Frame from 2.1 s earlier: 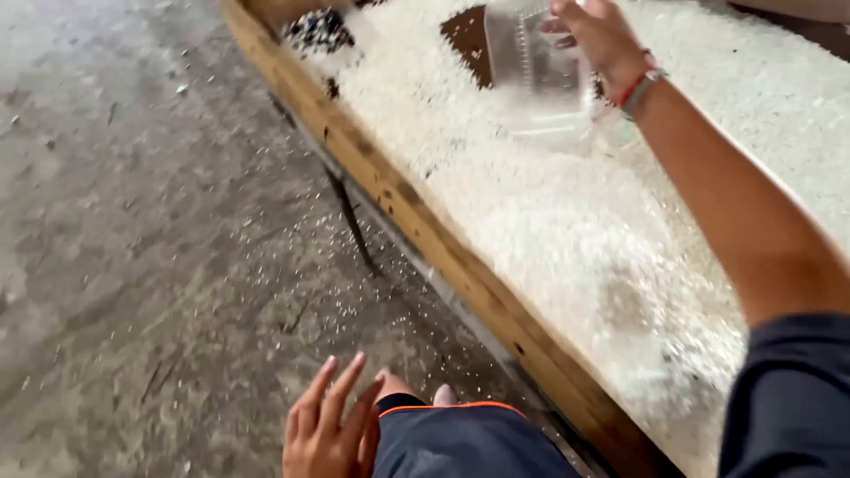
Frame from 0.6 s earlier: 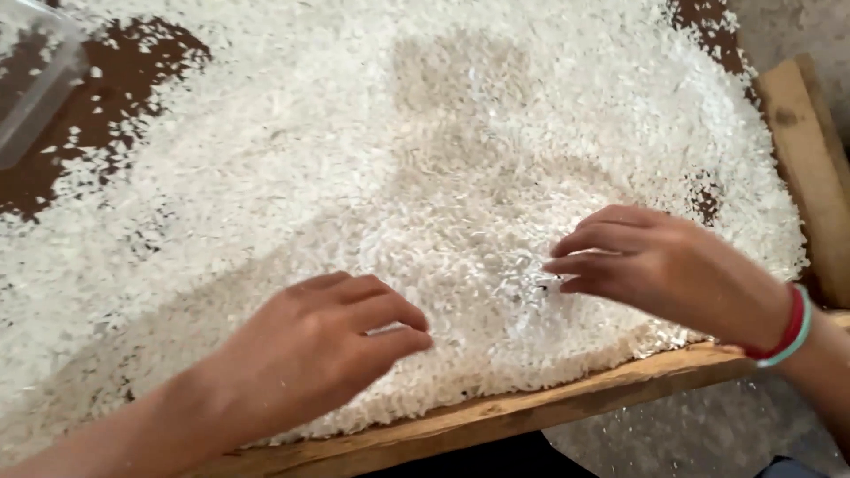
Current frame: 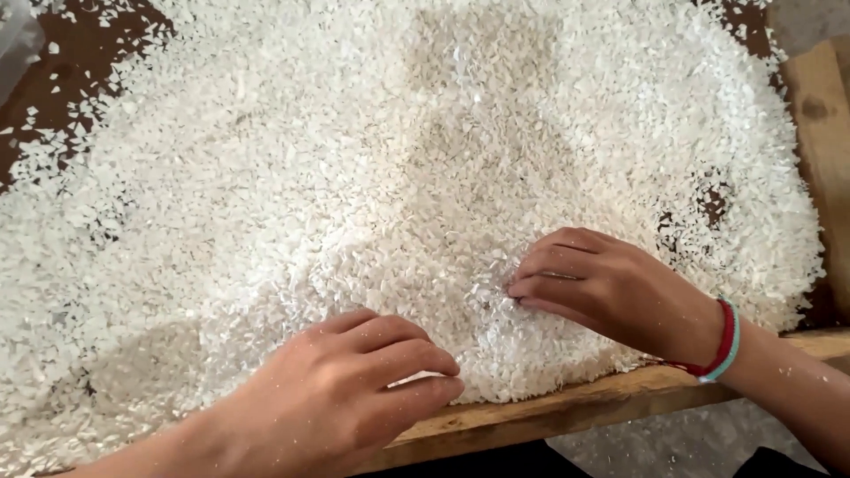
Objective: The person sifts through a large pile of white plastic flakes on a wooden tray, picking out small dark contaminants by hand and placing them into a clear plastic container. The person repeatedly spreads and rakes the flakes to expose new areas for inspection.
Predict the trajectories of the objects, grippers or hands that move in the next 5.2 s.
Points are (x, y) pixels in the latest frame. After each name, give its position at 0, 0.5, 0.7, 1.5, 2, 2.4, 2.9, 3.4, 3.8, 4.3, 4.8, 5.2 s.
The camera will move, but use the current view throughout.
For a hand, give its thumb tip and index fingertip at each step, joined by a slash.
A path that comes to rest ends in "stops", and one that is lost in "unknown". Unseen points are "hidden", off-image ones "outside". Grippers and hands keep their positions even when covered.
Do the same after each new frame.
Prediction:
left hand: (436, 400)/(455, 390) (447, 288)/(485, 268) (458, 278)/(516, 274) (473, 294)/(517, 299) (481, 326)/(525, 288) (479, 318)/(528, 295) (466, 291)/(482, 243) (430, 329)/(509, 242) (484, 314)/(512, 277) (475, 311)/(502, 265) (414, 263)/(427, 169) (414, 254)/(435, 177)
right hand: (524, 308)/(515, 295) (534, 302)/(526, 286) (503, 323)/(496, 314) (492, 332)/(484, 317) (497, 323)/(490, 310) (562, 300)/(556, 266) (563, 285)/(553, 265) (548, 303)/(532, 272) (543, 282)/(543, 272) (549, 273)/(532, 269) (553, 264)/(554, 250) (548, 275)/(563, 257)

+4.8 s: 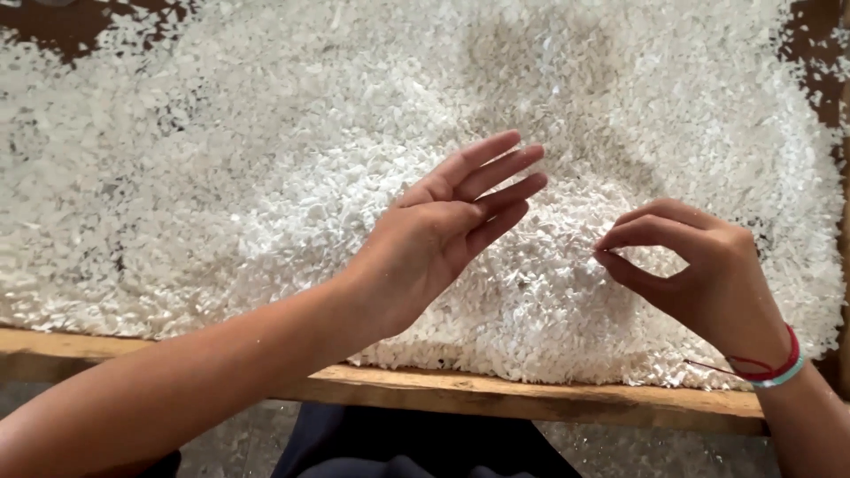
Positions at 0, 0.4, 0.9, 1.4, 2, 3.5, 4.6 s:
left hand: (484, 222)/(519, 138) (483, 216)/(521, 149) (495, 246)/(531, 225) (363, 255)/(416, 231) (261, 277)/(305, 232) (285, 278)/(325, 222) outside
right hand: (598, 265)/(604, 251) (589, 275)/(608, 260) (597, 357)/(515, 316) (482, 411)/(444, 339) (433, 364)/(429, 351) (440, 344)/(446, 337) (515, 234)/(490, 202)

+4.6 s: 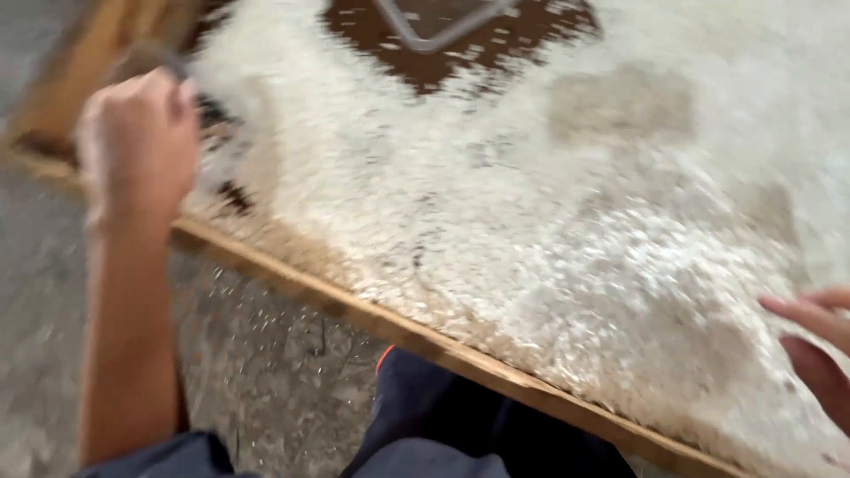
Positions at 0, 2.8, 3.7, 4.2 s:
handful of white plastic flakes: hidden (511, 211) (529, 206) (520, 210)
left hand: (186, 88)/(168, 118) (513, 193)/(537, 205) (503, 227)/(553, 194) (529, 172)/(562, 199)
right hand: (793, 337)/(776, 300) (777, 320)/(746, 283) (695, 302)/(673, 266) (699, 291)/(682, 255)

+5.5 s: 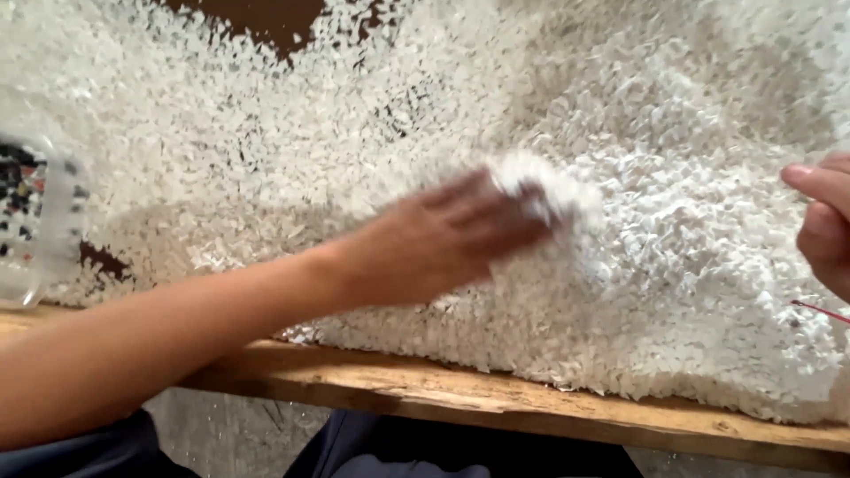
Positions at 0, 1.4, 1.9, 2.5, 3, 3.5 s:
left hand: (503, 273)/(558, 234) (472, 336)/(535, 307) (511, 3)/outside (585, 190)/(616, 130) (512, 46)/outside (581, 300)/(643, 239)

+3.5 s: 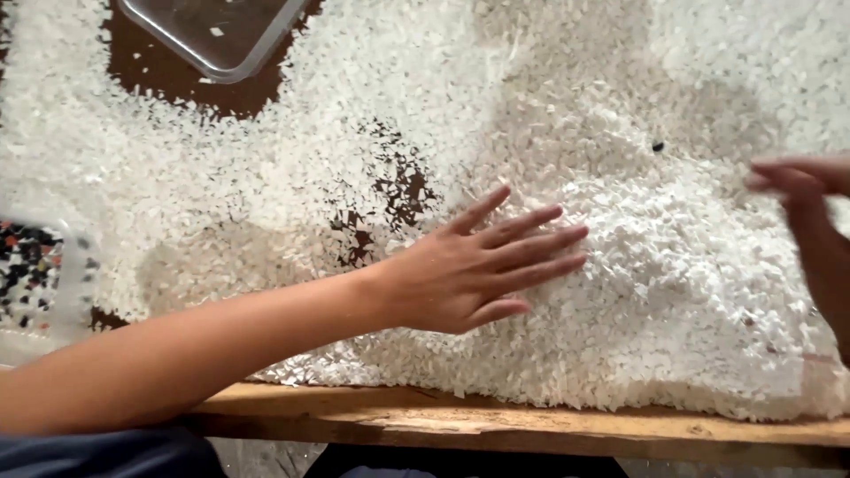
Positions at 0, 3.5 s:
left hand: (534, 318)/(582, 257) (455, 231)/(460, 222)
right hand: (785, 166)/(757, 164) (750, 163)/(737, 136)

